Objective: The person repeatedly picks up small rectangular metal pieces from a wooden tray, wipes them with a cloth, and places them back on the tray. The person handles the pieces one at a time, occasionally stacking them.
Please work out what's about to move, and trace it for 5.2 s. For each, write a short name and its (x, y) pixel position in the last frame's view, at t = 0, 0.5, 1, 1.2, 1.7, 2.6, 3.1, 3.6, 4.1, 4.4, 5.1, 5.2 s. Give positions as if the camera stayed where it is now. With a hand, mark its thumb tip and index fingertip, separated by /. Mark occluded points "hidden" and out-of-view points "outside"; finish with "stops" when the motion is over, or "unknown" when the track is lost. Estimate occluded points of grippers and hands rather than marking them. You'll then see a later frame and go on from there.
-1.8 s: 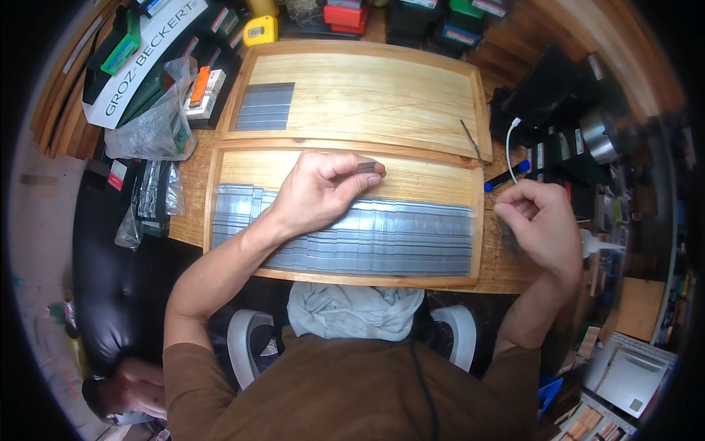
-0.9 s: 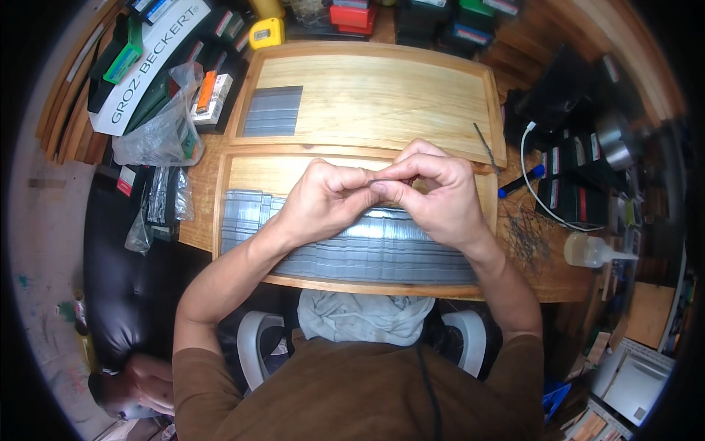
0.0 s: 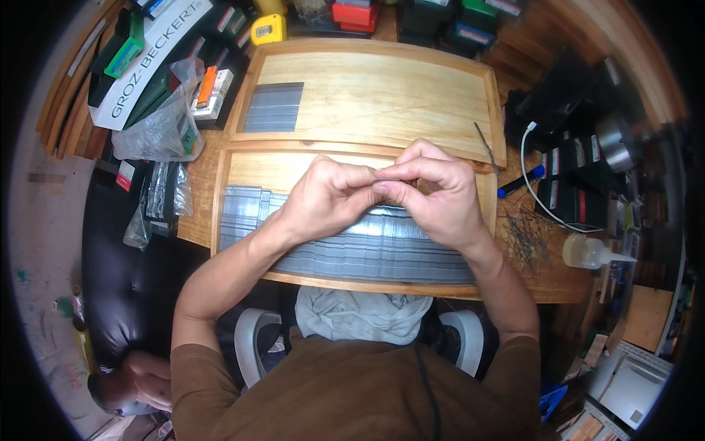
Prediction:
left hand: (386, 192)/(394, 181) (384, 193)/(393, 185) (388, 190)/(396, 185) (387, 192)/(394, 182) (385, 190)/(382, 199) (385, 192)/(392, 186) (385, 192)/(389, 192) (384, 194)/(391, 182) (386, 187)/(395, 178) stops

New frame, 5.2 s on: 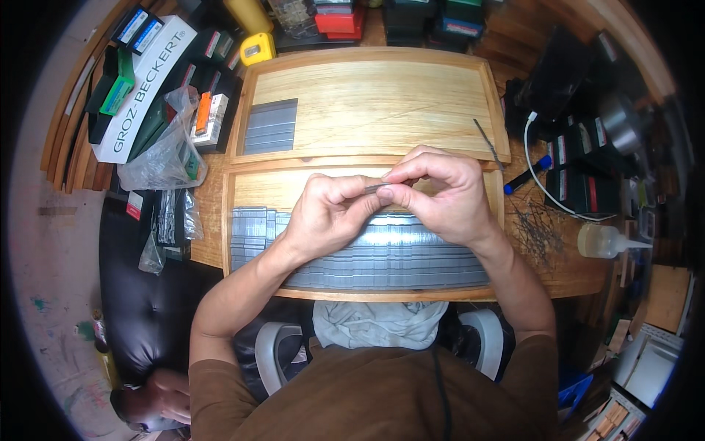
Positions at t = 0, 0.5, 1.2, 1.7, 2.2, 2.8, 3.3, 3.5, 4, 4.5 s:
left hand: (388, 198)/(397, 184) (388, 201)/(394, 188) (389, 200)/(396, 189) (389, 197)/(398, 184) (390, 197)/(396, 188) (385, 201)/(393, 188) (391, 199)/(394, 196) (393, 199)/(399, 193) (388, 200)/(395, 197) (390, 199)/(394, 199)
right hand: (386, 192)/(383, 184) (385, 191)/(385, 184) (389, 188)/(390, 182) (401, 179)/(400, 175) (467, 194)/(466, 192) (383, 194)/(381, 183) (379, 197)/(375, 184) (379, 195)/(376, 183) (377, 198)/(375, 187) (386, 182)/(383, 164)

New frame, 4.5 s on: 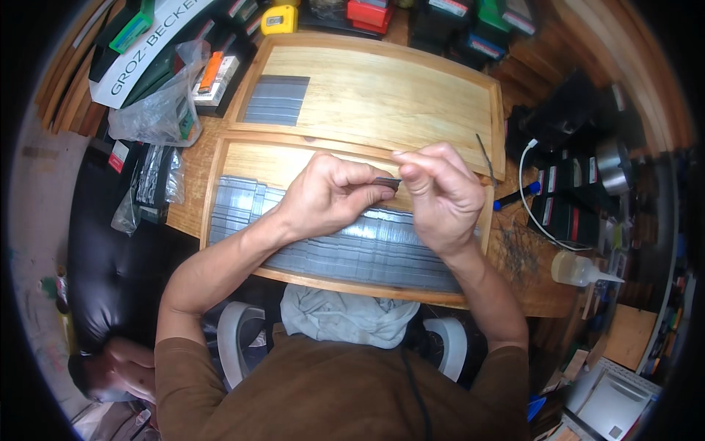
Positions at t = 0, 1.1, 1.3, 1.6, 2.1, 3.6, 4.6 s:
right hand: (392, 175)/(392, 157) (381, 188)/(381, 175) (382, 188)/(381, 175) (379, 190)/(378, 174) (380, 192)/(380, 179) (384, 191)/(383, 181) (381, 194)/(376, 181)

